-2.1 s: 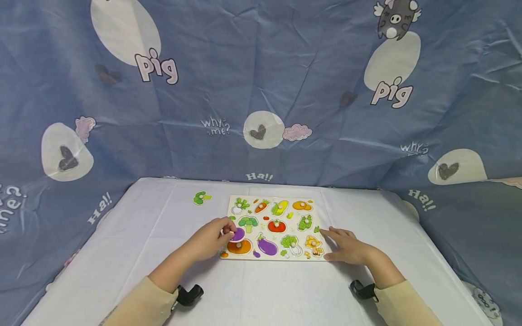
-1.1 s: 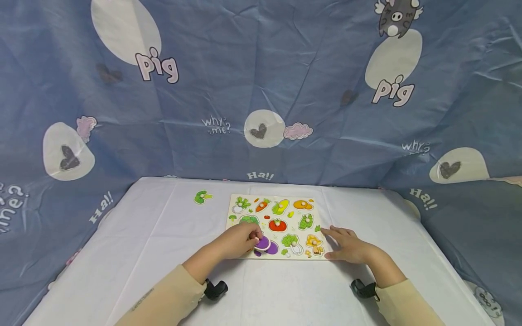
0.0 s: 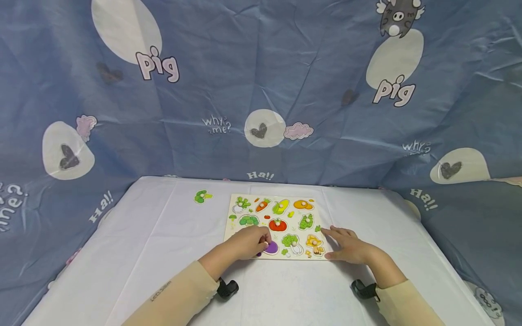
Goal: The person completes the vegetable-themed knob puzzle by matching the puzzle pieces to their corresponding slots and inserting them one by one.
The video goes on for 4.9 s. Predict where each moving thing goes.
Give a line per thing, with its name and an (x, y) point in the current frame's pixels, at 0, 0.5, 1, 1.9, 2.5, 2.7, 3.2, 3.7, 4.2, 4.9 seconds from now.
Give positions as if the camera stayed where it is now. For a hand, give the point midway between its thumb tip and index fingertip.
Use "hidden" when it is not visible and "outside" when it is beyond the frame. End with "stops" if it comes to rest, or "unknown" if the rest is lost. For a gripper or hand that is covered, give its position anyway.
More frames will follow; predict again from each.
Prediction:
left hand: (263, 246) (262, 245) (262, 245) (253, 237) (228, 218) (221, 212) (208, 199) (203, 195) (201, 193) (199, 195)

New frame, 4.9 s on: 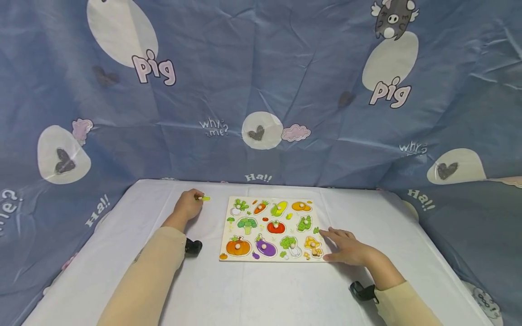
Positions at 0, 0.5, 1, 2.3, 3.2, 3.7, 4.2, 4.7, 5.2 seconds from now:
green broccoli puzzle piece: (201, 197) (203, 199) (205, 201) (215, 211) (229, 218) (237, 222) (244, 223) (247, 224) (248, 225)
left hand: (197, 198) (197, 200) (199, 202) (209, 210) (223, 218) (231, 221) (239, 223) (241, 223) (243, 223)

